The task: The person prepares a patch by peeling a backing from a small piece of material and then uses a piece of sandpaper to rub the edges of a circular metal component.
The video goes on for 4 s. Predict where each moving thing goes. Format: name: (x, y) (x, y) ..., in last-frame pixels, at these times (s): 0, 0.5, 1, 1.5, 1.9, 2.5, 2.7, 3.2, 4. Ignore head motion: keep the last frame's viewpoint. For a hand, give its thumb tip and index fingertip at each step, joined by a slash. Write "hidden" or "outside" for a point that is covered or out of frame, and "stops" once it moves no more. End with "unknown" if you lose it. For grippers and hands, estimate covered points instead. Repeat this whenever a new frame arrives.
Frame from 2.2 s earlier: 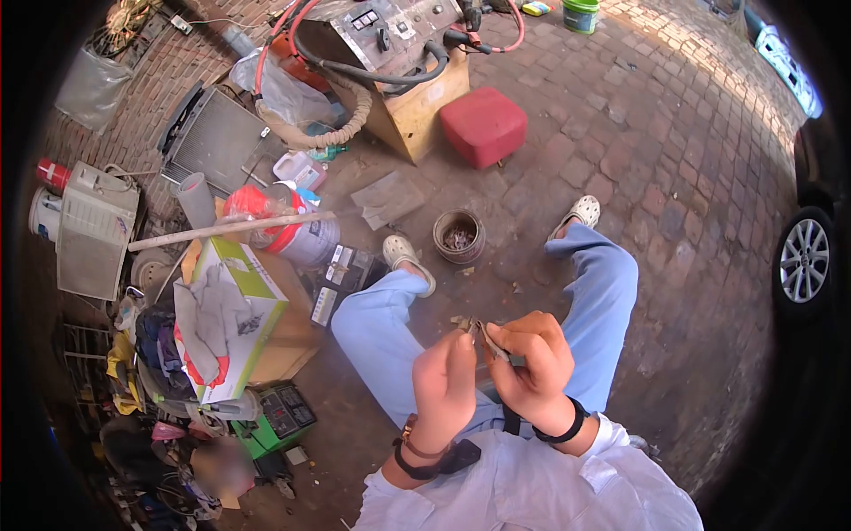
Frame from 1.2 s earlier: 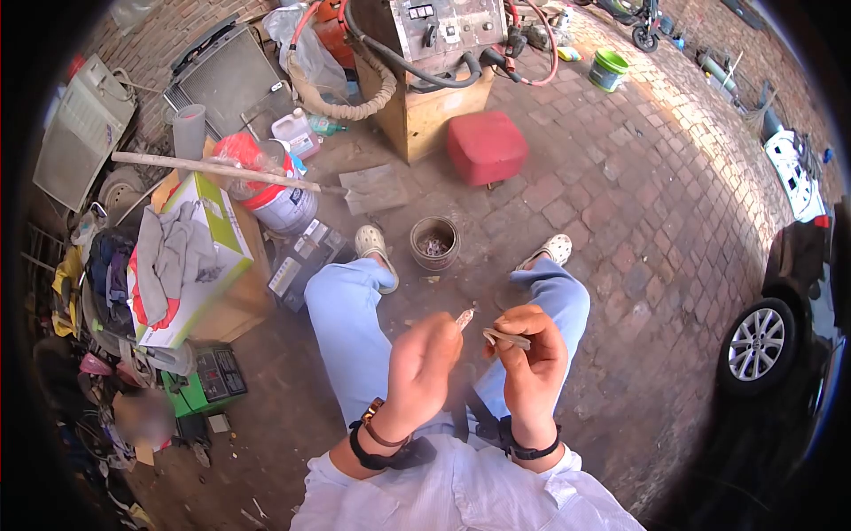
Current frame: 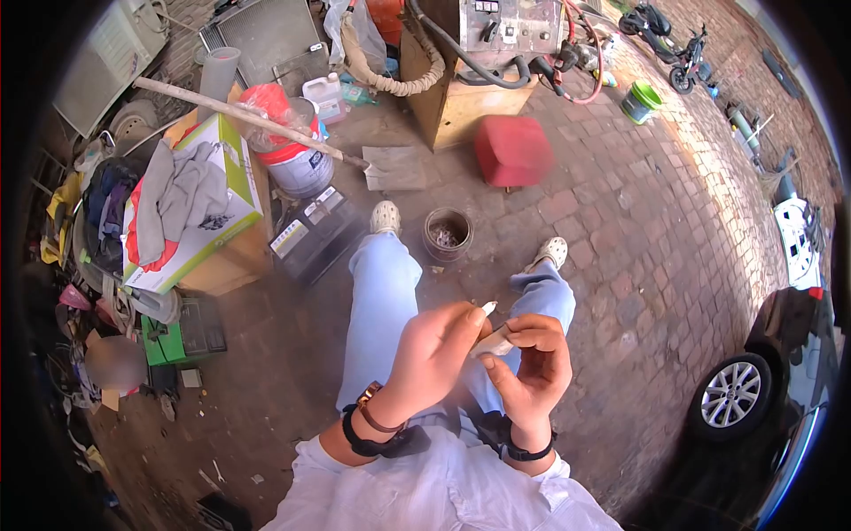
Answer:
small folded piece of sandpaper: (492, 344) (537, 344) (514, 375) (524, 355) (543, 322) (551, 312) (553, 321) (517, 350) (520, 337)
small metal ring terminal: (488, 308) (501, 306) (534, 326) (513, 298) (513, 303) (510, 307) (516, 314) (518, 338) hidden
left hand: (479, 312)/(486, 330) (503, 315)/(507, 316) (528, 331)/(513, 338) (504, 296)/(497, 333) (499, 301)/(504, 334) (491, 302)/(498, 336) (502, 308)/(506, 340) (503, 334)/(518, 352) (517, 347)/(525, 339)
right hand: (474, 366)/(506, 341) (521, 346)/(548, 340) (501, 384)/(523, 374) (496, 364)/(509, 347) (538, 331)/(532, 323) (542, 325)/(532, 323) (532, 327)/(545, 321) (526, 349)/(544, 348) (525, 353)/(550, 342)

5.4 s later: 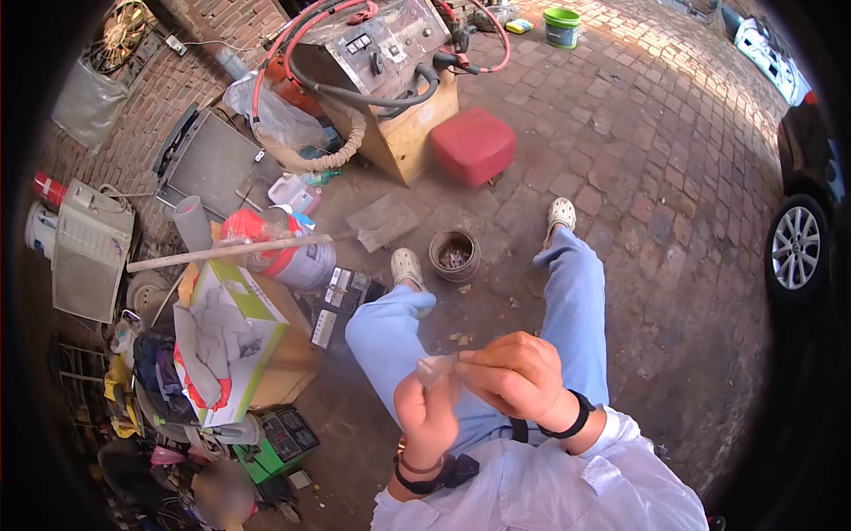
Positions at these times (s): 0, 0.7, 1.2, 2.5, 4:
small folded piece of sandpaper: (437, 369) (436, 379) (431, 381) (424, 380) (424, 346)
left hand: (441, 369)/(456, 377) (432, 376)/(442, 393) (415, 369)/(433, 358) (432, 380)/(443, 372) (397, 359)/(422, 385)
right hand: (464, 375)/(464, 366) (457, 377)/(465, 375) (452, 381)/(459, 376) (454, 377)/(456, 372) (446, 356)/(454, 341)

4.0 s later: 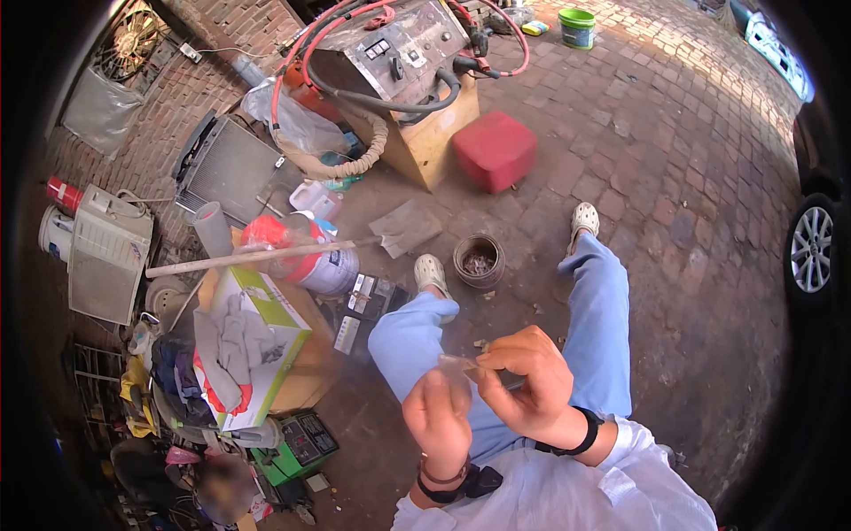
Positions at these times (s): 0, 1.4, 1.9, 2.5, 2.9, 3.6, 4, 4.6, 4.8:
small folded piece of sandpaper: (457, 362) (486, 329) (483, 328) (474, 334) (473, 331) (474, 331) (467, 344) (471, 337) (471, 331)
left hand: (429, 375)/(453, 400) (459, 372)/(474, 402) (467, 370)/(476, 392) (472, 368)/(469, 386) (477, 369)/(474, 383) (479, 369)/(477, 387) (470, 368)/(472, 386) stops
right hand: (479, 372)/(489, 358) (493, 356)/(495, 347) (489, 356)/(495, 346) (482, 355)/(492, 353) (483, 359)/(497, 359) (486, 353)/(501, 355) (483, 366)/(495, 365) (487, 358)/(500, 358) (486, 352)/(500, 354)

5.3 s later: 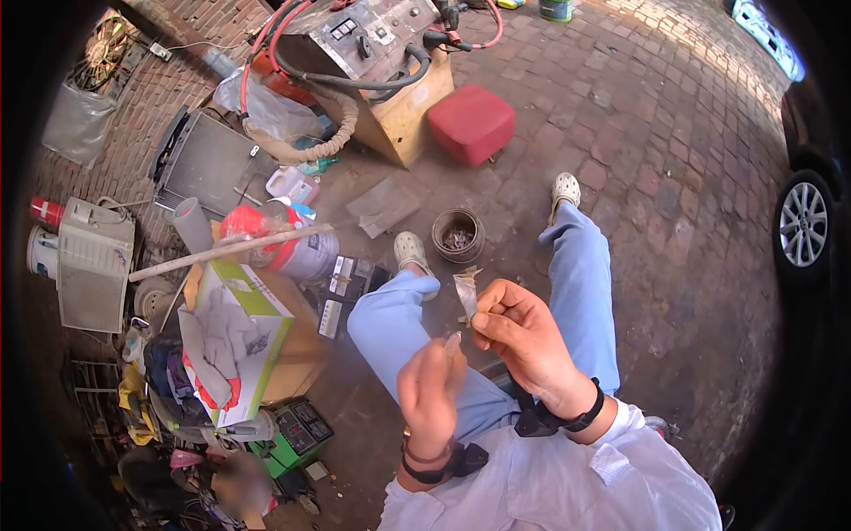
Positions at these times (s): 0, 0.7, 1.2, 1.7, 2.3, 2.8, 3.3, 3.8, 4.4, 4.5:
small folded piece of sandpaper: (467, 295) (468, 301) (468, 303) (488, 298) (476, 304) (462, 320) (475, 327) (478, 315) (517, 297) (519, 301)
small metal ring terminal: (455, 339) (463, 336) (474, 330) (478, 332) (458, 350) (464, 337) (469, 332) (475, 328) (458, 323) (477, 316)
left hand: (432, 347)/(454, 374) (465, 350)/(460, 357) (467, 343)/(462, 339) (477, 342)/(472, 335) (442, 337)/(450, 342) (447, 331)/(451, 322) (450, 332)/(458, 326) (462, 321)/(466, 318) (465, 325)/(476, 332) (467, 328)/(476, 324)
right hand: (479, 318)/(483, 312) (478, 326)/(484, 318) (484, 326)/(491, 316) (492, 313)/(500, 304) (486, 326)/(494, 317) (486, 335)/(493, 315) (483, 348)/(492, 318) (489, 331)/(494, 305) (528, 283)/(521, 285) (525, 287)/(513, 295)

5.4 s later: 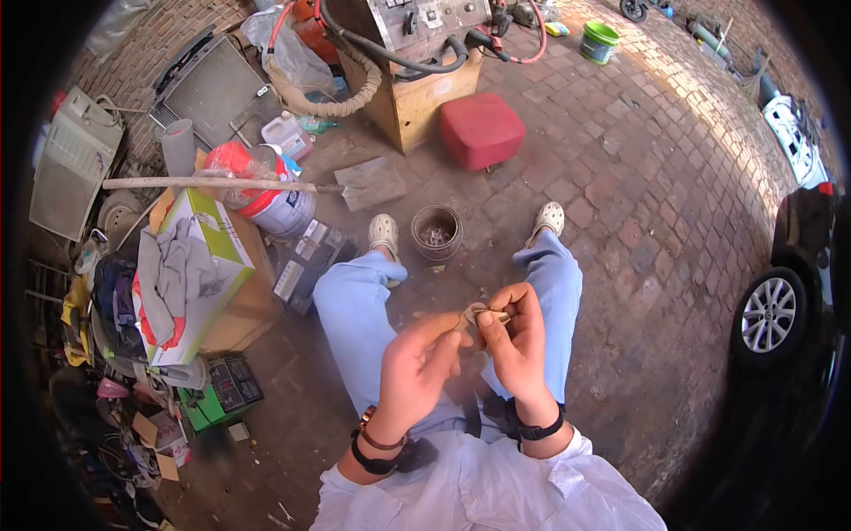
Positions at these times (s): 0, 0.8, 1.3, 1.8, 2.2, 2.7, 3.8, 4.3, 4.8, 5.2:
small folded piece of sandpaper: (492, 316) (498, 304) (511, 284) (506, 272) (486, 305) (472, 340) (466, 363) (463, 366) (465, 362) (472, 355)
small metal ring terminal: (475, 313) (470, 309) (469, 304) (462, 303) (461, 319) (434, 343) (432, 349) stops
left hand: (456, 336)/(462, 322) (454, 326)/(462, 318) (454, 324)/(458, 312) (443, 319)/(451, 306) (438, 320)/(449, 311) (410, 317)/(418, 342) (410, 323)/(414, 350) (398, 319)/(403, 346) (410, 320)/(414, 347) (418, 322)/(423, 350)
right hand: (481, 314)/(494, 312) (498, 302)/(521, 316) (510, 279)/(528, 298) (506, 269)/(522, 287) (474, 305)/(483, 303) (454, 340)/(470, 336) (437, 354)/(466, 357) (433, 354)/(462, 357) (434, 354)/(466, 358) (437, 345)/(471, 351)

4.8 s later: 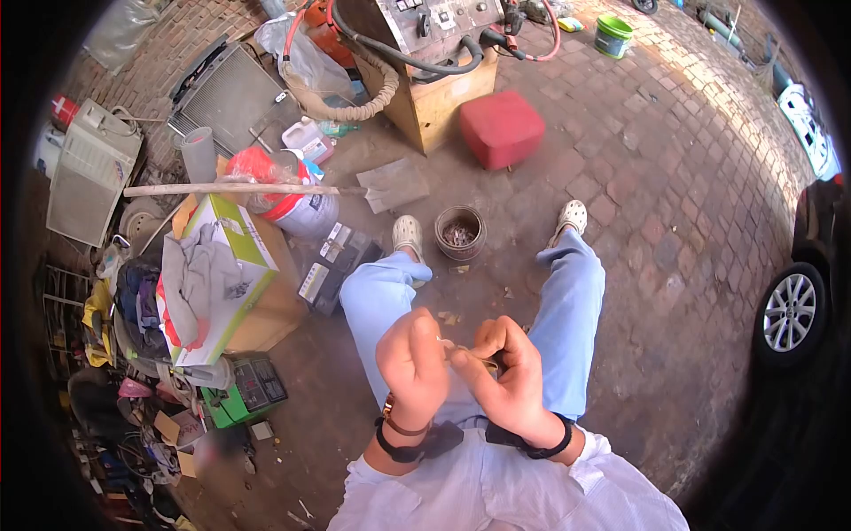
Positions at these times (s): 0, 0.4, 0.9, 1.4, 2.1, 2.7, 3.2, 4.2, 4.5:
small folded piece of sandpaper: (484, 361) (492, 354) (490, 352) (489, 365) (486, 350) (490, 321) (517, 297) (497, 316) (502, 322)
small metal ring terminal: (447, 345) (447, 345) (447, 344) (447, 344) (453, 328) (459, 315) (483, 310) (476, 300) (473, 300)
left hand: (430, 320)/(435, 347) (438, 322)/(443, 350) (428, 322)/(441, 346) (405, 307)/(428, 341) (427, 316)/(436, 343) (432, 297)/(453, 318) (471, 318)/(477, 333) (466, 325)/(465, 336) (460, 320)/(462, 334)
right hand: (454, 353)/(485, 357) (457, 345)/(491, 351) (456, 342)/(490, 349) (459, 355)/(483, 359) (457, 336)/(484, 342) (485, 310)/(482, 315) (500, 292)/(501, 297) (478, 305)/(503, 318) (470, 310)/(496, 323)

